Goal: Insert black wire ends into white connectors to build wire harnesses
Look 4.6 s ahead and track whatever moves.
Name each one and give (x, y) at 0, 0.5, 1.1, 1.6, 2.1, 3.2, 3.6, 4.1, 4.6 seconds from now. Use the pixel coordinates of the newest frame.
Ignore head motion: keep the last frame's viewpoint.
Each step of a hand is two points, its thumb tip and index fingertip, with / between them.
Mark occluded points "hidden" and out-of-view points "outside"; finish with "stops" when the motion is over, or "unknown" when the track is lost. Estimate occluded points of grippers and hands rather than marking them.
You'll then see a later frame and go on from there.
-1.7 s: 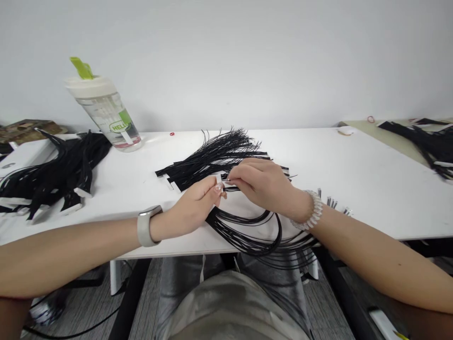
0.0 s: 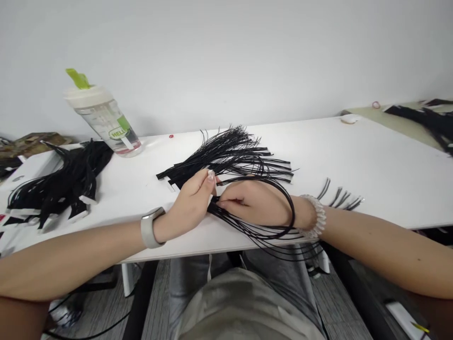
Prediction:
white connector: (212, 177) (216, 181) (213, 177) (209, 173) (211, 174) (216, 179) (216, 180) (219, 182) (220, 183)
left hand: (216, 174)/(215, 191) (220, 177)/(214, 194) (216, 174)/(217, 187) (212, 170)/(215, 183) (214, 174)/(216, 188) (220, 178)/(217, 196) (222, 179)/(217, 197) (224, 180)/(220, 197) (226, 180)/(222, 198)
right hand: (223, 203)/(235, 216) (221, 206)/(228, 214) (219, 201)/(228, 210) (244, 190)/(248, 197) (304, 107)/(305, 91) (239, 174)/(237, 174) (237, 175)/(236, 176) (235, 176)/(237, 178) (238, 176)/(231, 181)

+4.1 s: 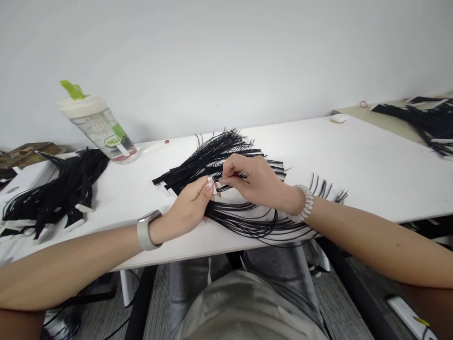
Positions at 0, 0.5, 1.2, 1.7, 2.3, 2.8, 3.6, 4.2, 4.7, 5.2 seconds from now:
black wire bundle: (233, 218) (233, 219) (233, 218) (234, 220) (229, 210) (226, 206) (228, 212) (227, 215) (228, 216) (229, 219)
white connector: (212, 184) (213, 185) (213, 184) (212, 185) (203, 177) (194, 171) (200, 174) (202, 176) (203, 177) (205, 179)
left hand: (216, 182)/(214, 199) (218, 182)/(216, 200) (215, 182)/(214, 199) (214, 184)/(216, 200) (204, 174)/(207, 191) (196, 171)/(200, 189) (202, 174)/(206, 186) (203, 175)/(208, 189) (204, 177)/(207, 193) (206, 177)/(209, 195)
right hand: (227, 178)/(229, 180) (230, 178)/(224, 183) (229, 180)/(225, 186) (222, 180)/(226, 186) (234, 176)/(237, 162) (222, 200)/(242, 206) (248, 170)/(251, 178) (253, 140)/(249, 135) (229, 174)/(232, 179) (230, 173)/(231, 179)

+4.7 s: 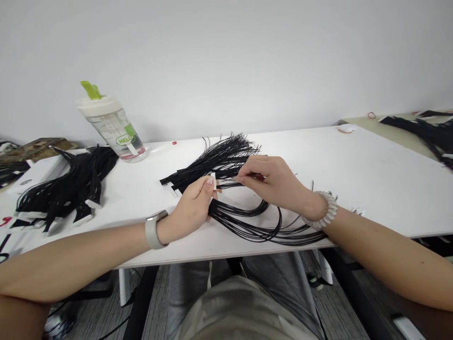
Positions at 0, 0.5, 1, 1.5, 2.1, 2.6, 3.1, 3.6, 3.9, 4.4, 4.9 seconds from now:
black wire bundle: (236, 220) (238, 223) (237, 224) (240, 230) (235, 216) (237, 219) (239, 226) (238, 219) (237, 220) stops
white connector: (213, 179) (215, 182) (215, 182) (220, 187) (206, 174) (210, 176) (214, 179) (212, 178) (213, 180) (214, 180) (216, 183)
left hand: (214, 179)/(216, 196) (216, 180)/(217, 198) (215, 181)/(216, 200) (222, 185)/(221, 202) (207, 173)/(209, 191) (213, 175)/(213, 192) (217, 177)/(219, 191) stops
right hand: (239, 178)/(241, 183) (240, 178)/(241, 183) (240, 179)/(238, 184) (236, 185)/(237, 191) (251, 184)/(276, 178) (221, 208)/(229, 217) (224, 209)/(230, 214) unknown

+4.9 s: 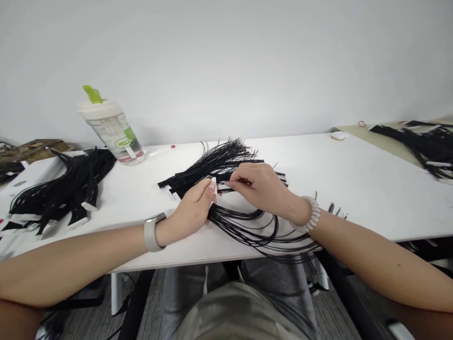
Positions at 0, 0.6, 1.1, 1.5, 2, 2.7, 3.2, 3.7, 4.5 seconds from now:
black wire bundle: (236, 226) (237, 229) (238, 231) (234, 221) (232, 212) (232, 225) (234, 223) (233, 223) (233, 228)
white connector: (214, 186) (216, 188) (218, 190) (210, 183) (203, 176) (207, 179) (209, 179) (208, 180) (212, 184)
left hand: (216, 183)/(213, 201) (219, 187)/(216, 204) (221, 189)/(217, 206) (213, 180)/(211, 198) (204, 172)/(208, 185) (210, 178)/(209, 197) (211, 178)/(210, 195) (212, 178)/(211, 196) (214, 181)/(212, 202)
right hand: (230, 184)/(235, 189) (230, 185)/(231, 192) (228, 189)/(232, 196) (237, 184)/(238, 176) (239, 205)/(253, 216) (220, 212)/(232, 223) (263, 157)/(261, 160) (309, 122)/(319, 105) (232, 182)/(228, 176)

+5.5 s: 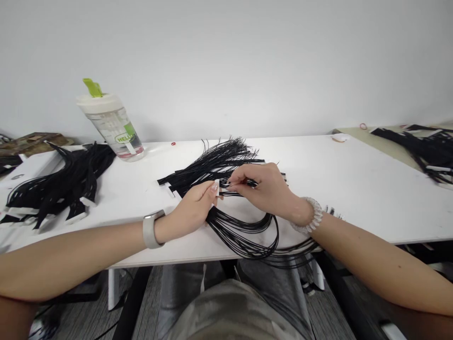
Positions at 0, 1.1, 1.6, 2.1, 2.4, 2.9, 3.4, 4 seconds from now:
black wire bundle: (234, 232) (234, 233) (234, 235) (235, 235) (234, 234) (232, 226) (232, 221) (234, 230)
white connector: (217, 187) (217, 187) (218, 189) (218, 190) (219, 190) (213, 182) (207, 177) (213, 181)
left hand: (219, 184)/(216, 203) (220, 183)/(216, 203) (221, 185)/(217, 204) (221, 186)/(218, 205) (221, 186)/(219, 204) (214, 179)/(212, 198) (210, 175)/(209, 192) (217, 178)/(213, 195)
right hand: (234, 186)/(232, 187) (240, 181)/(234, 187) (238, 184)/(230, 191) (240, 186)/(229, 195) (235, 188)/(224, 192) (236, 191)/(244, 183) unknown

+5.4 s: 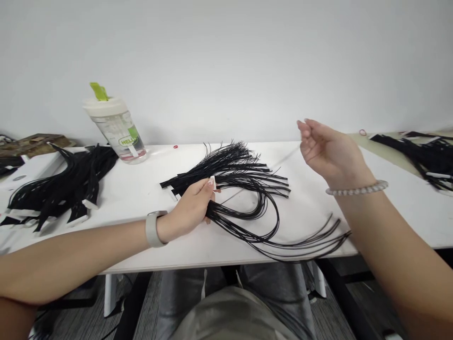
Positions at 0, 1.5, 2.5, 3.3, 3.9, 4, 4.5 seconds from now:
black wire bundle: (234, 224) (238, 230) (237, 231) (239, 237) (232, 214) (231, 214) (234, 224)
white connector: (213, 182) (221, 188) (220, 188) (222, 194) (206, 178) (206, 179) (209, 180)
left hand: (215, 180)/(212, 200) (226, 186)/(218, 204) (225, 187)/(217, 206) (228, 193)/(219, 211) (209, 176)/(211, 189) (208, 176)/(209, 191) (213, 178)/(211, 197)
right hand: (308, 127)/(307, 122) (239, 188)/(244, 189) (242, 189)/(244, 192) (238, 193)/(238, 197) (250, 188)/(278, 195) (243, 207)/(266, 215) (227, 214)/(231, 223)

